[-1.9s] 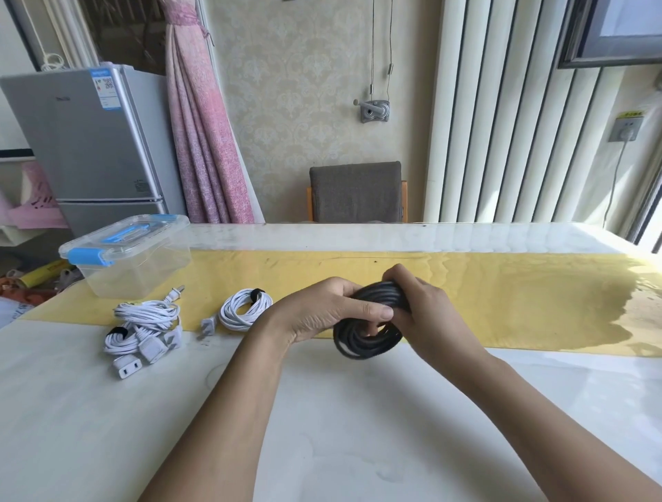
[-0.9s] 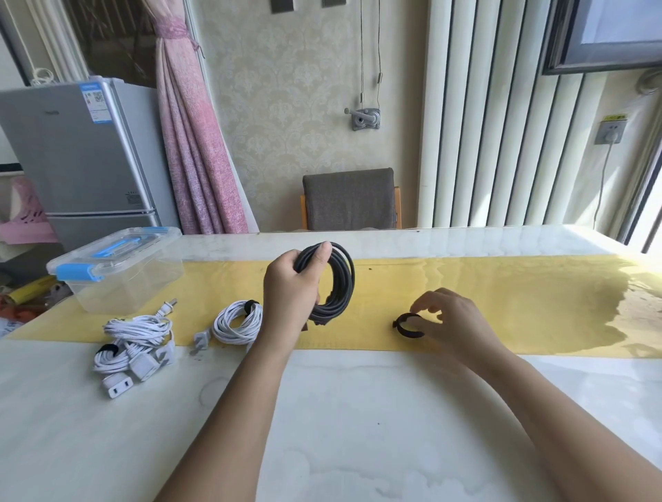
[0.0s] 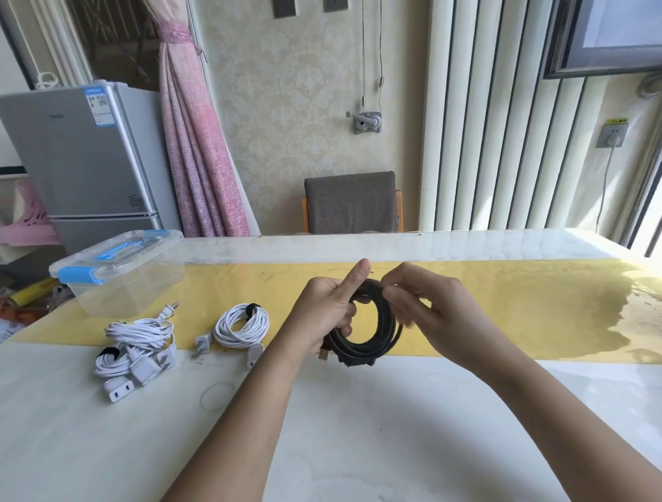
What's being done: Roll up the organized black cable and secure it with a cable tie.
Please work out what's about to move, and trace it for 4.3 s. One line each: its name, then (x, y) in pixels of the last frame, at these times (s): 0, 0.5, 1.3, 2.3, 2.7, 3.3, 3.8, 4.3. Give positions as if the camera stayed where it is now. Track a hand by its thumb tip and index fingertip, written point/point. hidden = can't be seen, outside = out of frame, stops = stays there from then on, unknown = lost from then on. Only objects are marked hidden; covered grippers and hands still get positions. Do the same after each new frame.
coiled black cable: (364, 323) (370, 336) (367, 309) (366, 300) (376, 304) (400, 304) (394, 312) (389, 311)
black cable tie: (379, 289) (364, 310) (379, 287) (404, 309) (417, 305) (398, 266) (382, 252) (402, 276)
left hand: (369, 261)/(359, 306) (386, 285)/(374, 313) (377, 304)/(360, 299) (380, 269)/(352, 297) (391, 276)/(372, 293) (415, 282)/(401, 291) (403, 263)/(396, 247) (397, 291)/(410, 265)
right hand: (385, 294)/(385, 306) (377, 303)/(373, 308) (387, 296)/(384, 303) (384, 323)/(385, 326) (390, 314)/(419, 305) (404, 287)/(427, 279) (404, 293)/(421, 285) (398, 288)/(419, 273)

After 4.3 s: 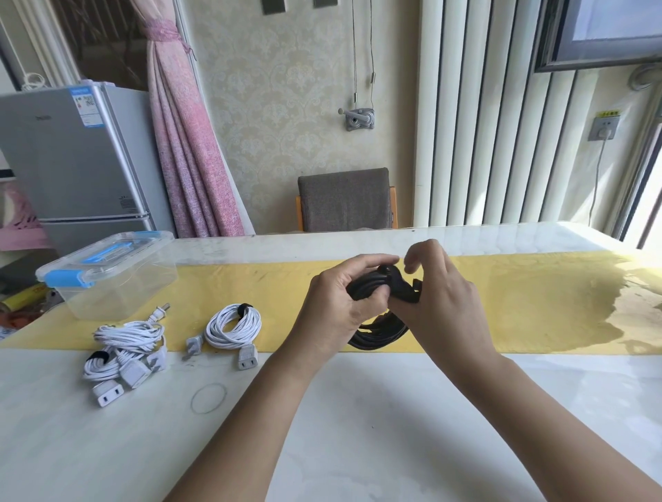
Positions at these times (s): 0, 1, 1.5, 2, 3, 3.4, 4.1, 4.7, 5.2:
coiled black cable: (379, 308) (362, 315) (391, 333) (384, 325) (400, 336) (404, 330) (367, 322) (369, 328) (372, 321)
black cable tie: (391, 273) (399, 282) (412, 283) (404, 277) (416, 293) (412, 286) (365, 314) (367, 288) (382, 297)
left hand: (386, 288)/(398, 262) (365, 292)/(378, 280) (397, 307)/(401, 284) (383, 294)/(396, 289) (418, 307)/(413, 293) (414, 294)/(415, 281) (371, 282)/(368, 280) (372, 287)/(372, 295) (368, 285)/(374, 277)
right hand: (387, 285)/(408, 270) (389, 284)/(402, 281) (413, 263)/(416, 265) (417, 256)/(417, 259) (406, 275)/(406, 286) (394, 302)/(390, 311) (381, 306)/(373, 297) (368, 304)/(366, 300) (384, 300)/(387, 298)

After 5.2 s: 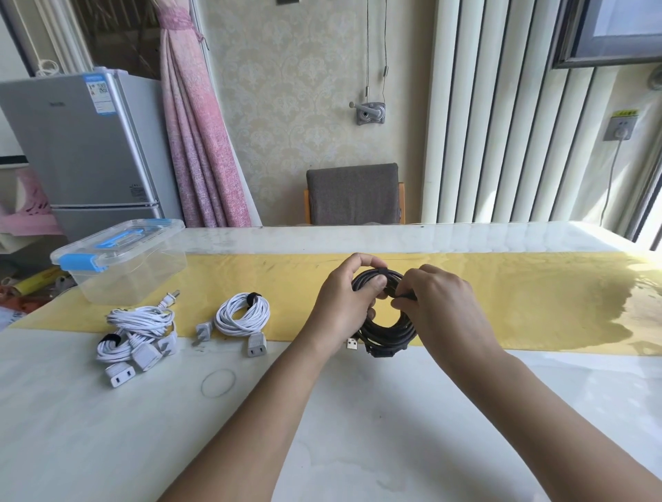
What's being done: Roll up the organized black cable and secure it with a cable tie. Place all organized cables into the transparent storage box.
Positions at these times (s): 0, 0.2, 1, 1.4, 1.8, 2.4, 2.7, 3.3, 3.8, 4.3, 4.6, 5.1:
coiled black cable: (383, 313) (378, 305) (378, 322) (385, 328) (390, 325) (388, 332) (405, 329) (360, 325) (289, 292) (291, 312) stops
transparent storage box: (128, 271) (128, 271) (128, 271) (128, 271) (128, 271) (128, 271) (128, 271) (128, 271) (128, 271) (144, 265) (202, 251) (346, 249)
clear lid with blue handle: (120, 240) (120, 240) (120, 240) (120, 240) (120, 240) (120, 240) (120, 240) (120, 240) (120, 240) (126, 235) (191, 220) (343, 210)
left hand: (380, 277)/(386, 269) (379, 274)/(384, 261) (377, 288)/(386, 280) (388, 289)/(401, 287) (399, 293)/(401, 284) (398, 292)/(389, 287) (417, 302)/(394, 280) (356, 305)/(338, 321) (187, 254)/(184, 256) (138, 267)/(127, 249) (167, 235)/(170, 225) (305, 224)/(307, 220)
right hand: (395, 292)/(398, 291) (394, 300)/(394, 299) (397, 304)/(393, 310) (404, 284)/(405, 284) (405, 277)/(413, 270) (386, 272)/(401, 301) (398, 257)/(410, 314) (366, 296)/(371, 312) (307, 271)/(310, 288) (297, 301)/(312, 296) (301, 291)/(315, 294) (398, 200)/(401, 200)

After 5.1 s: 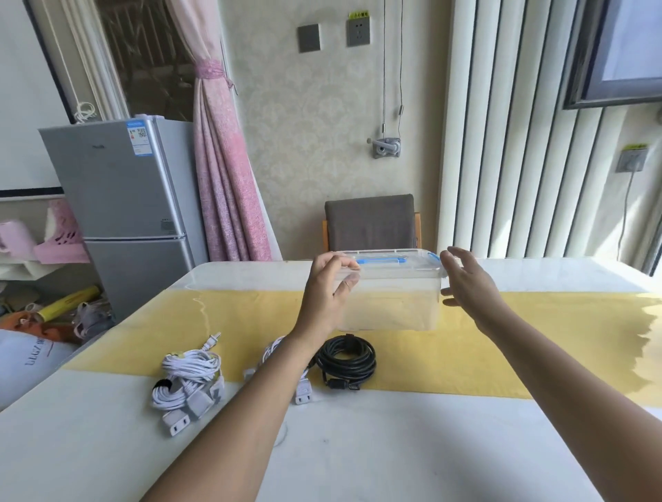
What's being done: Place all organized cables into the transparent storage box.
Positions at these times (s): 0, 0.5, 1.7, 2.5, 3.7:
transparent storage box: (389, 297) (461, 356) (455, 360) (477, 358) (477, 358)
clear lid with blue handle: (387, 262) (456, 314) (450, 318) (452, 308) (326, 479)
left hand: (350, 274)/(352, 270) (434, 342)/(419, 319) (434, 356)/(387, 337) (424, 323)/(416, 359) (260, 451)/(235, 493)
right hand: (439, 252)/(439, 250) (530, 324)/(524, 329) (525, 325)/(529, 343) (526, 305)/(535, 327) (379, 367)/(364, 359)

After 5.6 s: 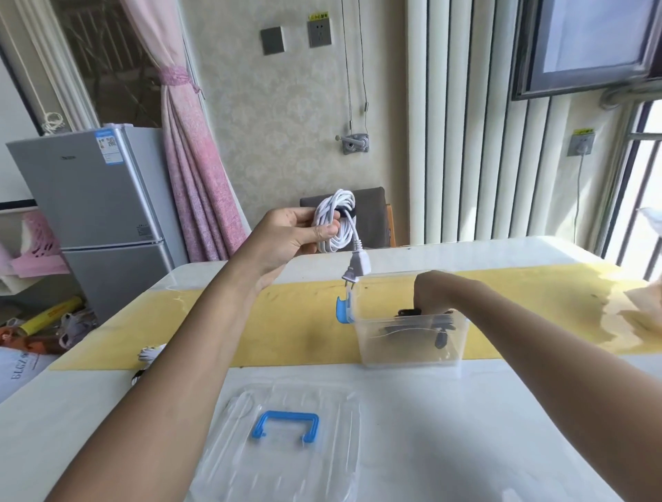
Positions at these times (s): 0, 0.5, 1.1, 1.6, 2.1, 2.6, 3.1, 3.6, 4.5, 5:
coiled black cable: (422, 329) (429, 342) stops
white cable coil with black tie: (335, 220) (386, 280) (400, 330) stops
white cable coil: (152, 354) (152, 354) (152, 354) (152, 354) (152, 354) (222, 334) (268, 273) (391, 231) (403, 251) (368, 284)
white cable coil with black tie: (150, 382) (150, 382) (150, 382) (157, 383) (159, 375) (208, 359) (246, 344) (265, 343) (265, 342) (274, 290)
left hand: (334, 230)/(338, 218) (393, 292)/(382, 294) (367, 298)/(386, 297) (180, 348)/(187, 328) (158, 374)/(164, 367) (220, 364)/(218, 337) (245, 340)/(240, 324) (268, 338)/(270, 334) (269, 337)/(268, 343) (275, 284)/(283, 286)
right hand: (414, 315)/(433, 311) (433, 278)/(436, 281) (435, 274)/(423, 275) (271, 349)/(276, 343) (222, 372)/(226, 330) (223, 348)/(234, 333) (277, 270)/(276, 276) (403, 224)/(396, 229) (406, 247)/(410, 241) (395, 297)/(381, 281)

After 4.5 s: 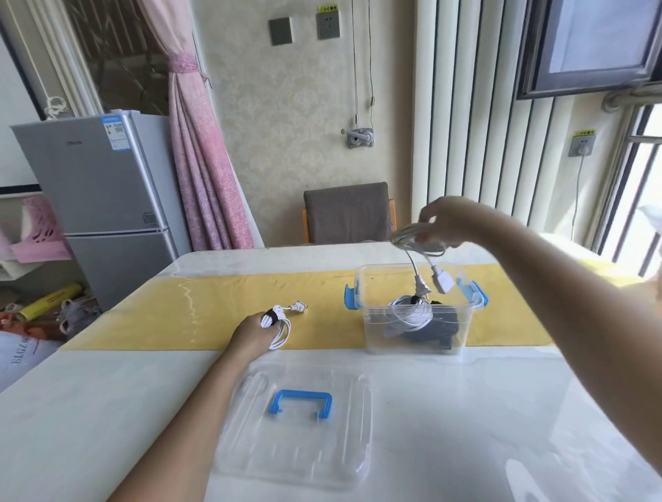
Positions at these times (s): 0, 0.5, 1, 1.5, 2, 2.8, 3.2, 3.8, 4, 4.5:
clear lid with blue handle: (298, 419) (298, 419) (298, 419) (298, 419) (298, 419) (298, 419) (294, 414) (379, 404) (379, 404) (391, 413)
white cable coil: (418, 239) (381, 271) (384, 276) (384, 297) (384, 299) stops
white cable coil with black tie: (276, 326) (289, 275) (358, 220) (359, 224) (425, 286) (427, 291) stops
left hand: (280, 322)/(278, 328) (289, 269)/(297, 271) (357, 212)/(360, 212) (355, 214)/(364, 210) (425, 269)/(427, 282) (319, 316)/(310, 319) (271, 375)/(244, 383) (303, 283)/(302, 297) (335, 349)/(300, 360) (339, 375)/(322, 381)
right hand: (418, 237)/(421, 231) (405, 285)/(391, 270) (407, 306)/(395, 272) (416, 301)/(391, 291) (462, 255)/(448, 252) (427, 297)/(416, 303) (352, 395)/(360, 380) (359, 333)/(357, 303) (384, 395)/(374, 365) (410, 368)/(438, 372)

